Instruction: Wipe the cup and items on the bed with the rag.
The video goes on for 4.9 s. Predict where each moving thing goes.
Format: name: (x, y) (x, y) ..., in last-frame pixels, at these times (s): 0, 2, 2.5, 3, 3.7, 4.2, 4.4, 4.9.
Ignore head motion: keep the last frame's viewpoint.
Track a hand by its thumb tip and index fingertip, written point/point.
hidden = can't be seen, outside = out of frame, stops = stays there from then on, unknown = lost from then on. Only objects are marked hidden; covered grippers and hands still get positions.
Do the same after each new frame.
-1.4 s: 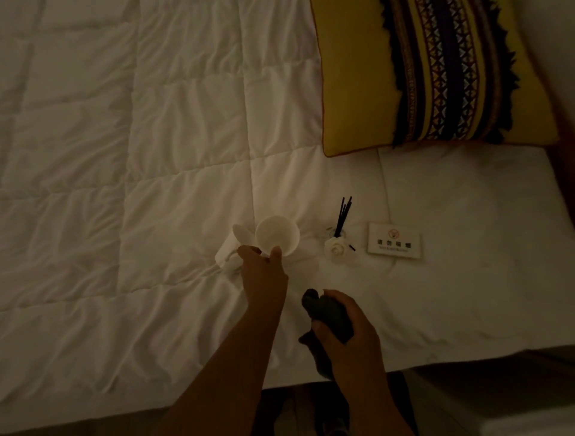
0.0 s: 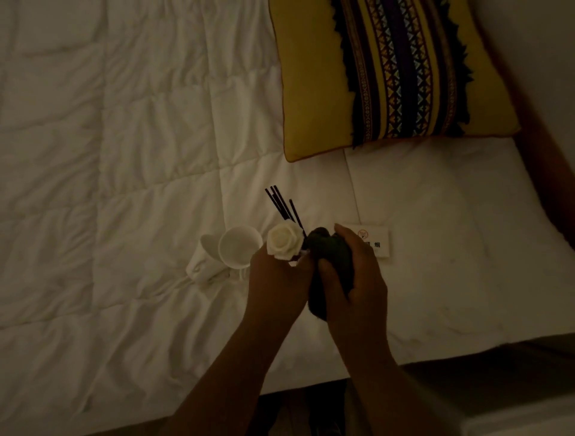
dark green rag: (329, 265) hidden hidden hidden (391, 300) (397, 279) (381, 257) (379, 260)
reed diffuser with white rose: (289, 241) hidden hidden hidden (310, 247) stops
white no-smoking sign: (370, 241) (370, 241) (370, 241) (370, 241) (370, 241) (372, 244) (369, 252) (361, 277)

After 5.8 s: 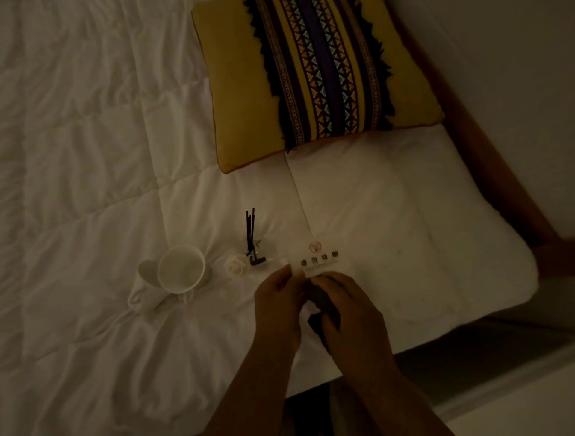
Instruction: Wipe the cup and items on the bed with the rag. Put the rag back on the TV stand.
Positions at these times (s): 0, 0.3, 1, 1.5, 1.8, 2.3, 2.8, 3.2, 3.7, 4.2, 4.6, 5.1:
dark green rag: (321, 310) (332, 352) outside hidden hidden hidden hidden hidden hidden hidden hidden hidden
white no-smoking sign: (317, 256) (310, 237) (315, 242) stops
left hand: (303, 271)/(307, 263) (298, 255)/(297, 245) (299, 362)/(331, 369) unknown
right hand: (315, 312)/(313, 278) (327, 350)/(322, 315) (310, 368)/(316, 314) unknown

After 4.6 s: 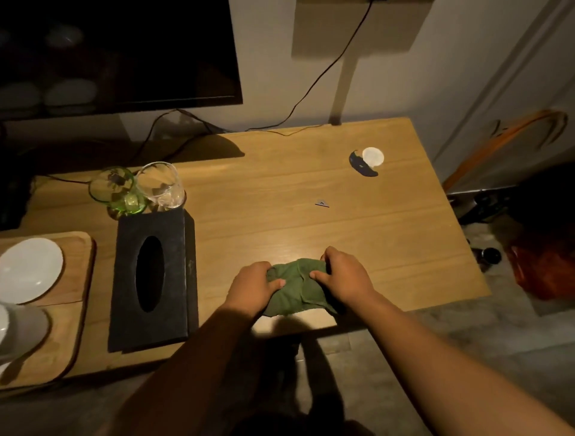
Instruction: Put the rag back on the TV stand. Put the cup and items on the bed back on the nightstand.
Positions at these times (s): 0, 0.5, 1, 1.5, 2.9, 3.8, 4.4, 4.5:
dark green rag: (297, 288) (318, 282) (349, 321) hidden hidden hidden hidden hidden
left hand: (285, 280)/(272, 281) (290, 260)/(282, 252) outside unknown
right hand: (309, 273)/(326, 266) (340, 278)/(351, 279) outside unknown

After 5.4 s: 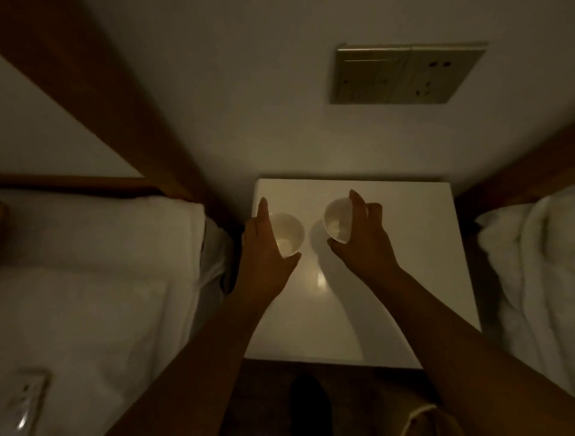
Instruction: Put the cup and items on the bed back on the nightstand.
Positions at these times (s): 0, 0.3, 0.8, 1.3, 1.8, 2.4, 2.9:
white cup: (343, 221) (346, 212) (341, 202) stops
white cup: (284, 235) (304, 208) stops
reed diffuser with white rose: outside outside outside outside outside (50, 413) (320, 293)
white no-smoking sign: (22, 402) (22, 402) (22, 402) (22, 402) (23, 402) (121, 365) (397, 286)
left hand: (305, 251)/(269, 202) (323, 219)/(294, 177) (306, 230)/(272, 194) (99, 390)/(86, 412) outside (83, 398)/(51, 390) (345, 315)/(327, 286)
right hand: (327, 239)/(352, 192) (333, 226)/(357, 184) (306, 228)/(330, 182) (90, 345)/(96, 332) (16, 410)/(26, 361) (119, 366)/(128, 352) (402, 291)/(406, 282)

